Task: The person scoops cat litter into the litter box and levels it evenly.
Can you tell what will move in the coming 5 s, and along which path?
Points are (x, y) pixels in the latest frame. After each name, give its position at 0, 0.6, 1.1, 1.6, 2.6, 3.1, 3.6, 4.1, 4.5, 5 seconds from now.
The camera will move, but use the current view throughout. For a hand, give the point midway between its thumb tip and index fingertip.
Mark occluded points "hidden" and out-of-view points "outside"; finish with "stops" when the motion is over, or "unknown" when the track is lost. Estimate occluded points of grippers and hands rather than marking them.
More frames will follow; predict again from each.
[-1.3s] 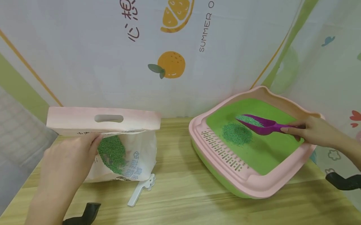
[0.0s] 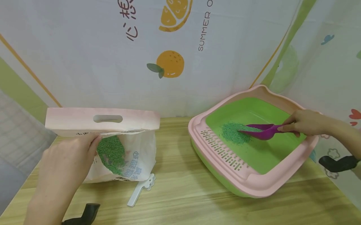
purple plastic scoop: (269, 131) (271, 130) (273, 128) (273, 127) (260, 125) (248, 128) (243, 127) (244, 127) (243, 127) (246, 132)
right hand: (278, 131) (281, 130) (285, 127) (287, 125) (271, 127) (257, 130) (251, 127) (254, 129) (251, 129) (258, 137)

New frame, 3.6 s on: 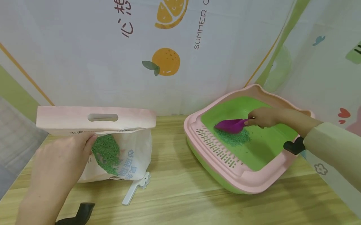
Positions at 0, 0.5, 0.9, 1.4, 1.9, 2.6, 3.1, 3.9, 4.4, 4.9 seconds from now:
purple plastic scoop: (238, 125) (239, 126) (238, 126) (241, 131) (243, 133) (248, 129) (255, 124) (252, 125) (243, 129) (237, 135)
left hand: (86, 145) (89, 144) (90, 145) (91, 144) (92, 142) (93, 139) (92, 143) stops
right hand: (246, 125) (248, 128) (246, 127) (252, 135) (255, 138) (256, 136) (260, 131) (256, 131) (251, 137) (248, 142)

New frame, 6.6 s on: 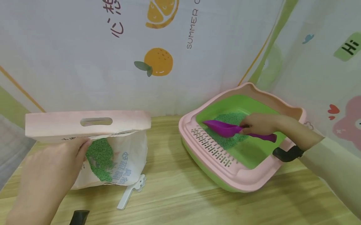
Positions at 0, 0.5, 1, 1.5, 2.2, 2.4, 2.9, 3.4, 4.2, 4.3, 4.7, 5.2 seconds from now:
purple plastic scoop: (232, 130) (240, 130) (244, 131) (233, 136) (216, 143) (211, 144) (196, 162) (188, 164) (181, 164) (181, 164) (182, 164) (184, 164)
right hand: (239, 135) (247, 135) (252, 135) (240, 143) (223, 150) (216, 153) (202, 172) (190, 169) (184, 175) stops

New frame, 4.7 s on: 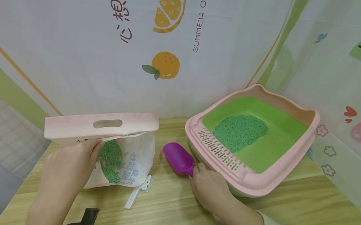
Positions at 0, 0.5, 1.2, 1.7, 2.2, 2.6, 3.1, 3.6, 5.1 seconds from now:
pink and white cat litter bag: (108, 151) (109, 151) (109, 152) (110, 155) (110, 160) (106, 163) (102, 167) (103, 164) (99, 160)
left hand: (94, 151) (96, 151) (98, 150) (102, 155) (108, 166) (104, 191) (93, 202) (95, 201) (77, 199)
right hand: (190, 176) (193, 178) (195, 178) (188, 172) (172, 164) (161, 160) (168, 142) (165, 133) (151, 131)

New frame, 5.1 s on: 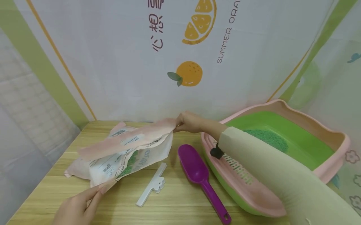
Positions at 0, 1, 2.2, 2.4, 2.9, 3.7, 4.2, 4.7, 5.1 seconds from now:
pink and white cat litter bag: (122, 154) (117, 151) (116, 151) (116, 151) (114, 150) (110, 154) stops
left hand: (100, 188) (89, 188) (79, 185) (82, 188) (84, 195) (74, 192) (71, 190) (83, 178) (113, 172)
right hand: (170, 133) (163, 128) (160, 135) (159, 135) (155, 131) stops

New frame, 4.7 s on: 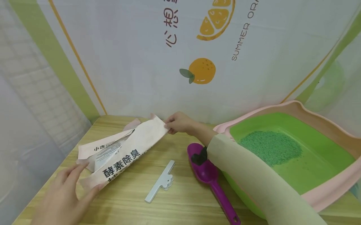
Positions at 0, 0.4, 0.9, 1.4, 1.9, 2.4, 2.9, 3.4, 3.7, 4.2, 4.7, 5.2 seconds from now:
white bag clip: (162, 181) (162, 181) (162, 181) (162, 181) (162, 181) (160, 181) (161, 183) (157, 174) (154, 173) (154, 170) (151, 172) (148, 169)
left hand: (95, 173) (124, 169) (122, 166) (128, 168) (125, 168) (125, 168) (125, 169) (125, 169) (124, 170) (122, 170) (120, 170) (117, 172)
right hand: (162, 127) (163, 128) (163, 133) (159, 138) (162, 177) (163, 183) (161, 175) (157, 175) (155, 174) (154, 173) (151, 176) (148, 172)

